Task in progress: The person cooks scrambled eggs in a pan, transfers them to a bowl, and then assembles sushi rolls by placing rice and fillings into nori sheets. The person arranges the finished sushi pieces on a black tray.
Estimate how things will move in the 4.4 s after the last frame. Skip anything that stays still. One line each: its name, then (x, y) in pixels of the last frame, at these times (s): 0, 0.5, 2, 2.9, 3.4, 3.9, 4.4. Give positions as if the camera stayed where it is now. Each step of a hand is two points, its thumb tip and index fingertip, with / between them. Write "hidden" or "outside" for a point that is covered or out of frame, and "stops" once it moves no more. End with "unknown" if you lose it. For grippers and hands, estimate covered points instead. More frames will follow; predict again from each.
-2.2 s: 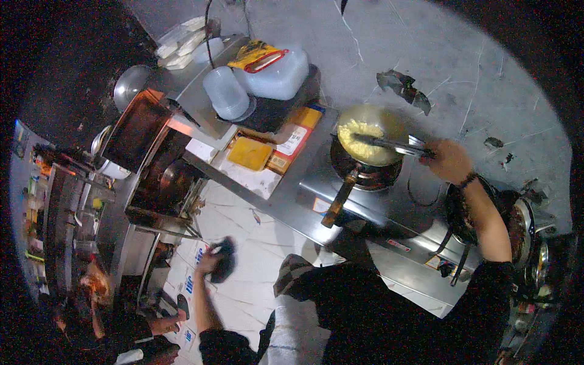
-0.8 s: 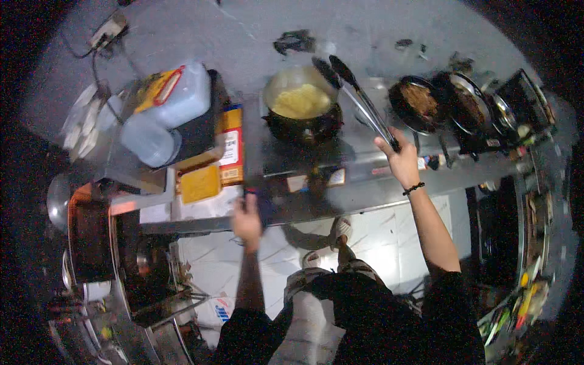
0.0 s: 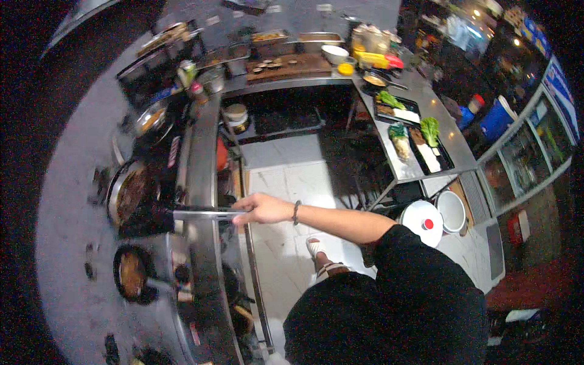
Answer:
steel saucepan with wooden handle: hidden hidden (176, 120) (325, 67) (352, 64) (340, 72) (346, 65)
metal tongs with black tips: (199, 214) (269, 83) (239, 59) hidden hidden hidden hidden
wire whisk: (387, 83) (387, 83) hidden (385, 98) (385, 98) (376, 70) (376, 66)
left hand: (184, 340)/(177, 334) (163, 223)/(162, 222) (236, 132)/(223, 143) (318, 99)/(312, 96) (349, 94)/(342, 91) (329, 101)/(320, 95) (331, 99)/(325, 91)
right hand: (235, 222)/(233, 212) (284, 93)/(288, 97) (259, 57)/(257, 52) (396, 105)/(401, 106) (391, 108)/(394, 111) (375, 82)/(375, 79) (371, 79)/(374, 71)

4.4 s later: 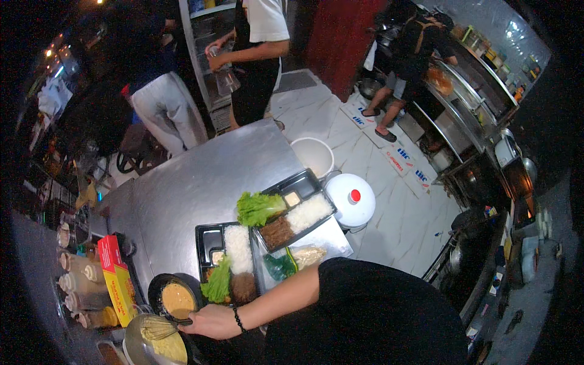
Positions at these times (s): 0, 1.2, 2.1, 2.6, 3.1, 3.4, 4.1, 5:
steel saucepan with wooden handle: (155, 343) (153, 339) (143, 334) (145, 327) (145, 338) (150, 349) (152, 356) outside
wire whisk: (170, 325) (150, 336) (154, 331) (169, 321) (147, 334) (149, 353) (186, 330) (174, 321)
left hand: (235, 356)/(214, 361) (236, 358)/outside (230, 363)/outside outside outside outside outside/(208, 362) outside
right hand: (202, 329)/(178, 324) (210, 328)/(187, 317) (212, 333)/(190, 318) (209, 339)/(186, 324) (204, 329)/(173, 323) (205, 332)/(181, 321) (172, 312)/(163, 300) (191, 262)/(194, 261)

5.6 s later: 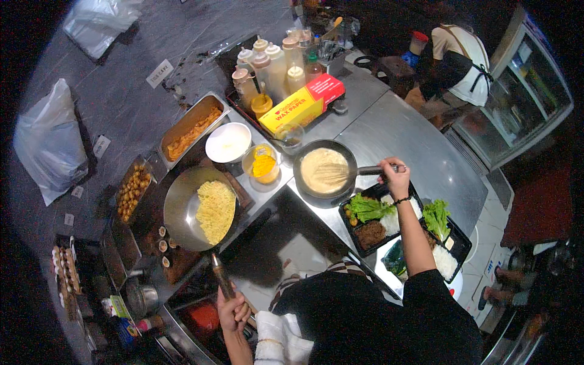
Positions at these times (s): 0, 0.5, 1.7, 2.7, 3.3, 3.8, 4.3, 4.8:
wire whisk: (352, 172) (351, 160) (354, 157) (355, 167) (352, 168) (354, 162) stops
left hand: (240, 296)/(231, 282) (252, 299)/(241, 287) (244, 289)/(234, 278) (242, 291)/(234, 278) (244, 295)/(234, 284) (242, 297)/(233, 285) (230, 280)/(222, 271) (238, 292)/(230, 279)
right hand: (380, 162)/(379, 165) (379, 154)/(379, 157) (376, 151)/(376, 153) (376, 157)/(376, 160) (378, 153)/(377, 156) (377, 151)/(377, 154) (373, 148)/(373, 152) (379, 152)/(378, 153)

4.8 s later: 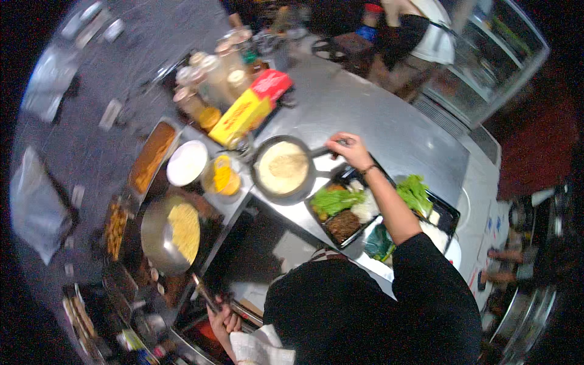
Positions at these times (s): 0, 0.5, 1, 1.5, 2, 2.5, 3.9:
steel saucepan with wooden handle: (171, 234) (173, 246) (174, 253) (176, 252) (174, 256) (177, 256) (148, 238)
wire whisk: (308, 156) (306, 160) (306, 156) (306, 150) (303, 150) (302, 157) (327, 150)
left hand: (224, 308)/(214, 297) (234, 315)/(223, 305) (238, 316)/(226, 307) (237, 317)/(226, 308) (241, 318)/(229, 311) (244, 320)/(231, 312) (197, 308)/(188, 298)
right hand: (330, 140)/(330, 141) (328, 137)/(329, 140) (327, 136)/(329, 140) (325, 135)/(326, 138) (327, 131)/(328, 134) (326, 133)/(327, 136) (367, 131)/(369, 134)

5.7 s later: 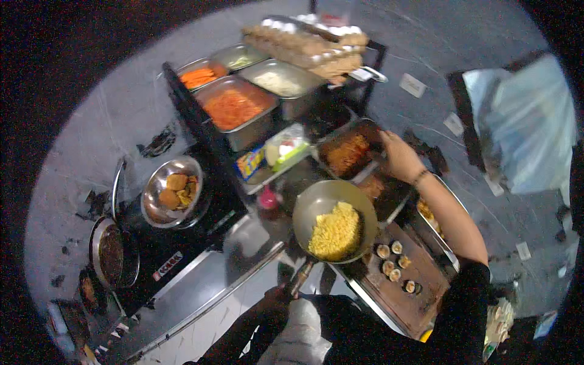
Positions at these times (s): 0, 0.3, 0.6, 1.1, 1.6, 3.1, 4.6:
steel saucepan with wooden handle: (334, 221) (322, 233) (318, 230) (387, 265) (433, 363) (445, 355) (440, 359)
metal tongs with black tips: hidden hidden hidden (453, 296) outside outside outside
left hand: (299, 310)/(299, 297) (278, 314)/(275, 300) (269, 312)/(269, 295) (288, 316)/(307, 297) outside/(382, 360) outside outside
right hand: (395, 152)/(392, 135) (366, 131)/(366, 120) (365, 120)/(363, 108) (447, 338)/(470, 321) outside outside outside

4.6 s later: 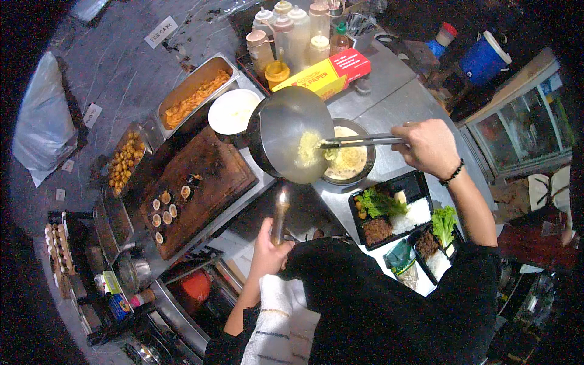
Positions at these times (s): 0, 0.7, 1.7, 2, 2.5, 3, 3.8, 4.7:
steel saucepan with wooden handle: (291, 135) (276, 137) (213, 174) (164, 272) outside outside outside hidden
metal tongs with black tips: (365, 141) (386, 152) (382, 144) (338, 98) (131, 329) (120, 319) (151, 310) (389, 170)
left hand: (293, 242)/(282, 223) (285, 248)/(266, 221) (260, 272)/(244, 253) (252, 339)/(237, 325) outside outside outside outside
right hand: (403, 148)/(406, 138) (419, 163)/(422, 155) (420, 147)/(420, 133) (385, 121)/(380, 104) (132, 324)/(120, 309) (110, 314)/(101, 309) (146, 305)/(148, 303) (418, 201)/(428, 181)

